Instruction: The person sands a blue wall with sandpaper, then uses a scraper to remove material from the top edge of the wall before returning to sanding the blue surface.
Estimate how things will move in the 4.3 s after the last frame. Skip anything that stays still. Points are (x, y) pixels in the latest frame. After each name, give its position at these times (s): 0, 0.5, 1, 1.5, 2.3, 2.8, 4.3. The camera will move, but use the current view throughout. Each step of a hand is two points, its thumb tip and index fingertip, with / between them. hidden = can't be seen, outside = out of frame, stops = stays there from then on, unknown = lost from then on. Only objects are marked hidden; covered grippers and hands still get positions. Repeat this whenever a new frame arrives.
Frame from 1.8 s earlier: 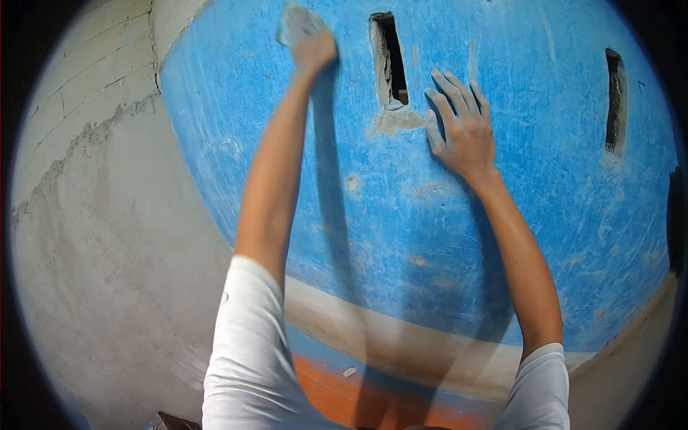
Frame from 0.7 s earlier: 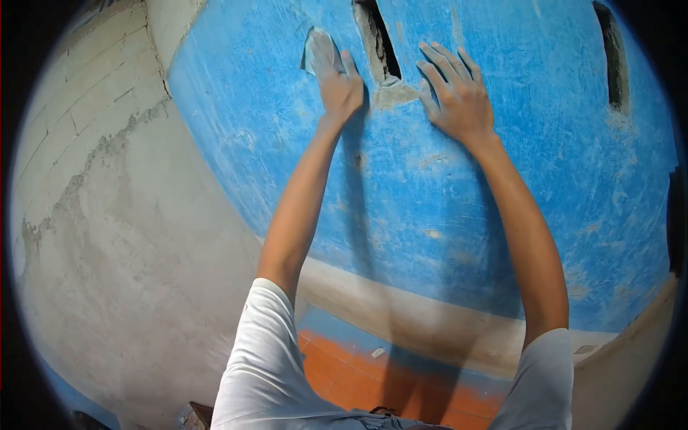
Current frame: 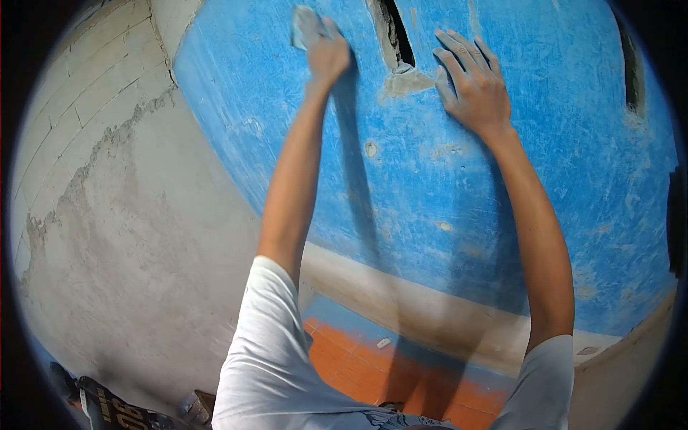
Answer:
folded gray sandpaper sheet: (305, 28) (333, 40) (318, 26) (302, 12) (310, 31) (337, 126) (533, 424)
left hand: (331, 20)/(305, 9) (363, 42)/(337, 22) (344, 24)/(321, 8) (332, 8)/outside (334, 35)/(314, 13) (364, 137)/(343, 109) (535, 417)/(536, 404)
right hand: (444, 70)/(439, 53) (441, 70)/(439, 52) (442, 72)/(439, 54) (438, 77)/(430, 48) (445, 83)/(422, 47) (448, 91)/(426, 55) (544, 424)/(544, 412)

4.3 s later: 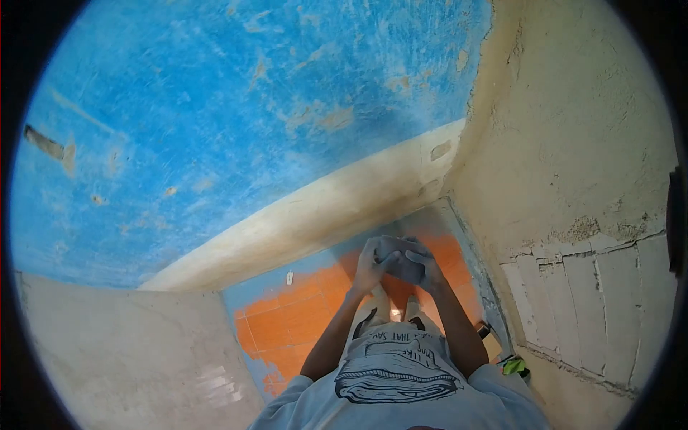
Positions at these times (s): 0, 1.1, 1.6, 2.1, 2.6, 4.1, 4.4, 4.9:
folded gray sandpaper sheet: (400, 259) (450, 110) (453, 94) (455, 126) (441, 109) (454, 137) stops
left hand: (396, 251)/(387, 239) (406, 116)/(390, 93) (401, 120)/(382, 101) (400, 123)/(380, 104) (401, 123)/(381, 103) (424, 145)/(406, 125) (425, 143)/(405, 121) (410, 140)/(390, 120)
right hand: (409, 253)/(401, 241) (443, 102)/(453, 101) (438, 95)/(450, 87) (445, 114)/(455, 113) (438, 110)/(452, 106) (447, 135)/(456, 134) stops

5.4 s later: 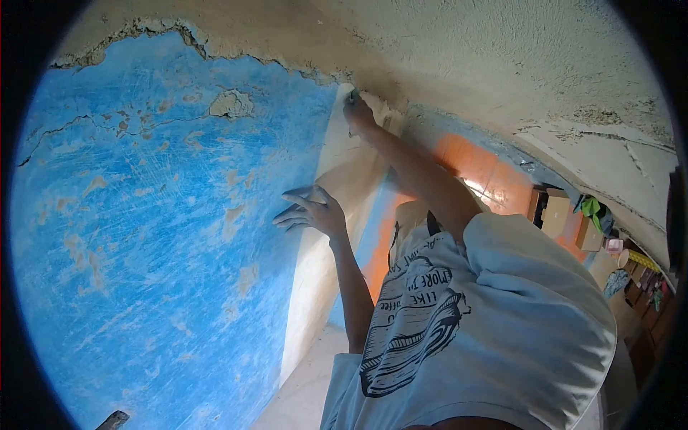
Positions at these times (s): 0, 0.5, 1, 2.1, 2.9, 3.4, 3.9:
folded gray sandpaper sheet: (351, 100) (354, 103) (355, 106) (352, 102) (353, 107) (357, 119) (350, 115)
right hand: (344, 105)/(348, 95) (348, 109)/(353, 89) (350, 111)/(354, 90) (347, 110)/(351, 87) (345, 114)/(349, 93) (344, 129)/(350, 102) (339, 117)/(351, 105)

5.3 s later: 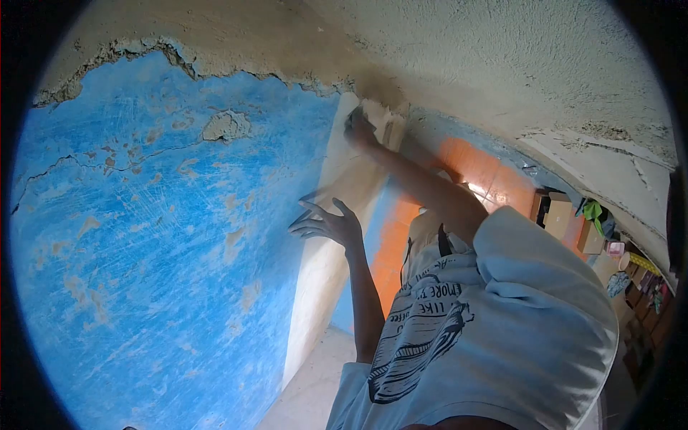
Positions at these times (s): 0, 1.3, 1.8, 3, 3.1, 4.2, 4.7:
folded gray sandpaper sheet: (354, 119) (362, 119) (347, 113) (343, 131) (335, 152) (330, 184) (336, 157)
left hand: (334, 196)/(296, 203) (336, 202)/(300, 204) (333, 205)/(298, 208) (318, 249)/(285, 256) (315, 255)/(283, 265) (332, 244)/(304, 244) (327, 255)/(298, 258)
right hand: (347, 121)/(355, 102) (351, 123)/(358, 112) (334, 126)/(341, 102) (329, 142)/(339, 121) (322, 161)/(332, 138) (322, 195)/(331, 171) (324, 173)/(334, 152)

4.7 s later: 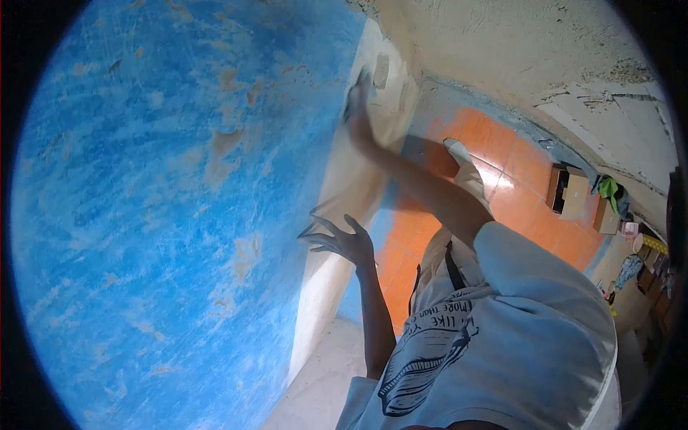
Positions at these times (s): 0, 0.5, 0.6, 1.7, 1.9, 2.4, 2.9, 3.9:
folded gray sandpaper sheet: (358, 91) (339, 131) (333, 158) (333, 173) (356, 93) (333, 144) (328, 195) (340, 118)
right hand: (344, 108)/(355, 88) (326, 146)/(335, 119) (324, 153)/(333, 125) (324, 184)/(327, 155) (334, 113)/(344, 85) (320, 160)/(328, 133) (318, 211)/(317, 185) (330, 134)/(342, 104)

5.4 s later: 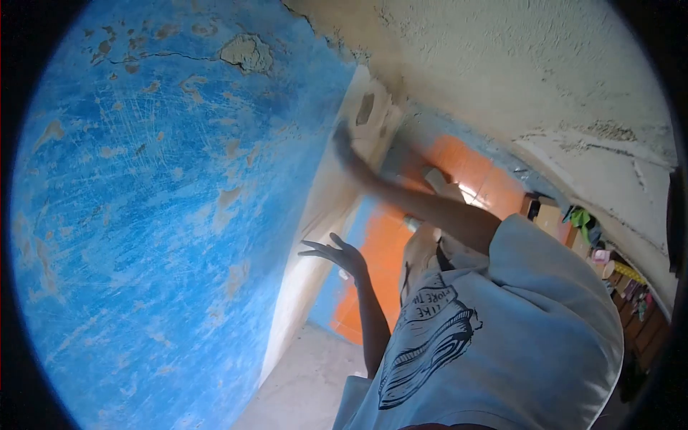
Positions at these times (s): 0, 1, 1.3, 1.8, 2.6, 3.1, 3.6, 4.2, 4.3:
folded gray sandpaper sheet: (343, 138) (377, 276) (364, 251) (283, 267) (278, 289) (276, 301) (324, 305) (348, 326) (343, 338)
left hand: (331, 233)/(302, 241) (365, 287)/(371, 262) (357, 261)/(358, 248) (276, 273)/(274, 256) (272, 302)/(261, 281) (269, 306)/(267, 293) (322, 312)/(325, 301) (347, 336)/(339, 326) (342, 348)/(338, 339)
right hand: (336, 157)/(333, 138) (369, 272)/(352, 256) (347, 239)/(336, 223) (332, 142)/(331, 122) (275, 229)/(273, 218) (277, 255)/(272, 239) (318, 297)/(319, 296) (346, 320)/(342, 314) (339, 333)/(336, 325)

